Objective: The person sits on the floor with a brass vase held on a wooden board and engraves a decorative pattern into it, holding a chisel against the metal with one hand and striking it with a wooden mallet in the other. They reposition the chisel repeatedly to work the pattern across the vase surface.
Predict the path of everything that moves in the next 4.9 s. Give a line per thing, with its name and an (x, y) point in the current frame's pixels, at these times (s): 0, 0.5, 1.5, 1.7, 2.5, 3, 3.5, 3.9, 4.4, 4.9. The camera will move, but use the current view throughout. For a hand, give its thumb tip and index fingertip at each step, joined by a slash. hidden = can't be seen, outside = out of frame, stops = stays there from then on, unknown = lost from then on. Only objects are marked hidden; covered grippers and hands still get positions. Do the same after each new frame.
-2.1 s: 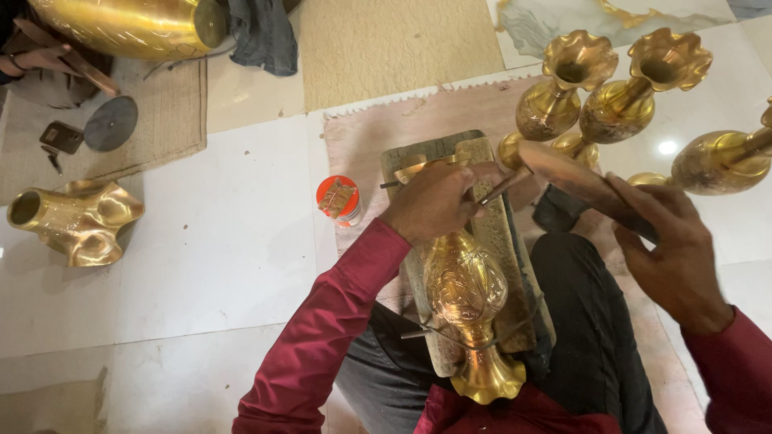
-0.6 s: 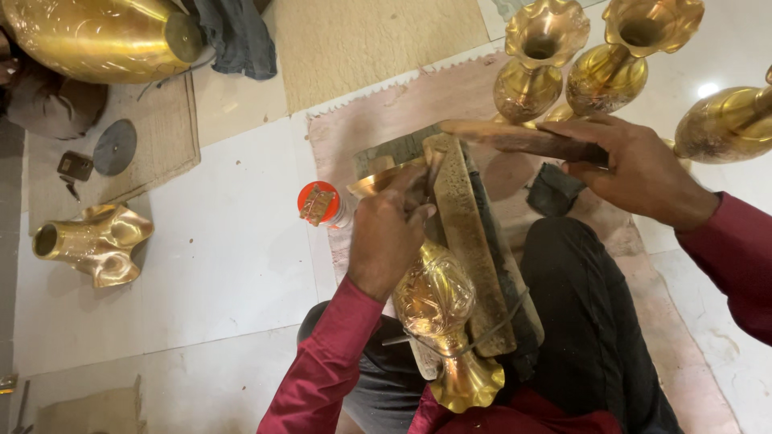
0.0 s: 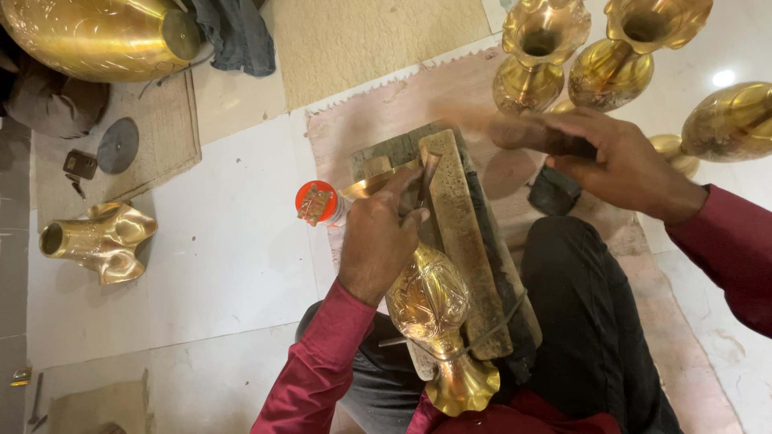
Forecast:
wooden mallet: (519, 130) (532, 113) (549, 131) (521, 157) (528, 105) (547, 109) (514, 133) (517, 135) (539, 126) (540, 195)
small engraving chisel: (426, 178) (429, 177) (432, 179) (433, 180) (423, 184) (429, 185) (431, 183) (436, 183) (438, 184) (352, 193)
left hand: (427, 212)/(418, 168) (428, 212)/(421, 167) (428, 213)/(423, 169) (426, 215)/(422, 173) (427, 214)/(418, 169) (430, 215)/(424, 166) (432, 215)/(431, 170) (435, 216)/(436, 171) (437, 216)/(440, 165) (373, 204)/(347, 178)
right hand: (557, 169)/(536, 119) (550, 172)/(538, 126) (554, 176)/(551, 129) (569, 185)/(548, 137) (552, 156)/(539, 100) (562, 157)/(543, 112) (573, 152)/(543, 108) (573, 158)/(543, 114) (572, 156)/(557, 102) (548, 247)/(547, 213)

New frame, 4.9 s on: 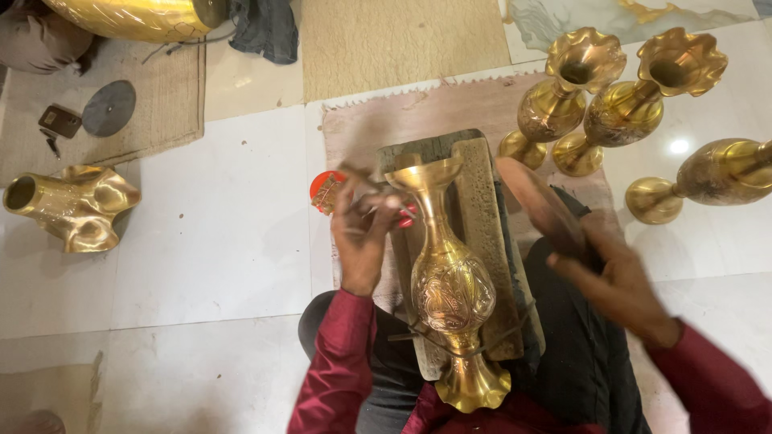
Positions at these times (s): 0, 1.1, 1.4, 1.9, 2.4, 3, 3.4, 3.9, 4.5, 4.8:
wooden mallet: (549, 215) (496, 244) (494, 239) (510, 259) (543, 169) (470, 114) (479, 131) (513, 123) (545, 155) (552, 140)
small engraving chisel: (372, 187) (382, 212) (372, 214) (386, 198) (411, 198) (409, 196) (412, 195) (433, 181) (458, 183) (459, 184)
left hand: (391, 201)/(369, 172) (393, 213)/(378, 190) (386, 221)/(366, 198) (409, 216)/(380, 186) (428, 215)/(406, 191) (426, 214)/(403, 184) (429, 215)/(402, 185) (439, 209)/(427, 168) (450, 211)/(456, 167) (450, 212)/(454, 170)
right hand: (552, 263)/(553, 232) (457, 308)/(487, 270) (484, 292)/(485, 247) (507, 279)/(504, 272) (591, 212)/(577, 157) (548, 144)/(498, 93) (543, 148)/(477, 111) (582, 162)/(543, 109) (605, 190)/(590, 139) (595, 188)/(587, 126)

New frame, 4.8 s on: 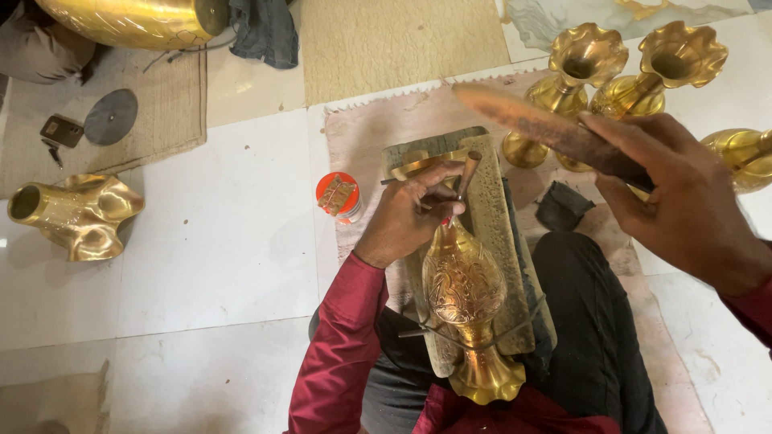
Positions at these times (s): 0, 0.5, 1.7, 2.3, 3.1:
wooden mallet: (557, 134) (511, 119) (474, 127) (450, 107) (485, 101)
small engraving chisel: (464, 181) (442, 180) (404, 197) (403, 199) (422, 185)
left hand: (456, 209)/(459, 167) (451, 206)/(440, 171) (429, 209)/(396, 185) (426, 209)/(398, 186) (440, 207)/(417, 173)
right hand: (602, 180)/(592, 119) (584, 156)/(537, 109) (564, 160)/(501, 112) (514, 127)/(443, 86) (543, 117)/(480, 85)

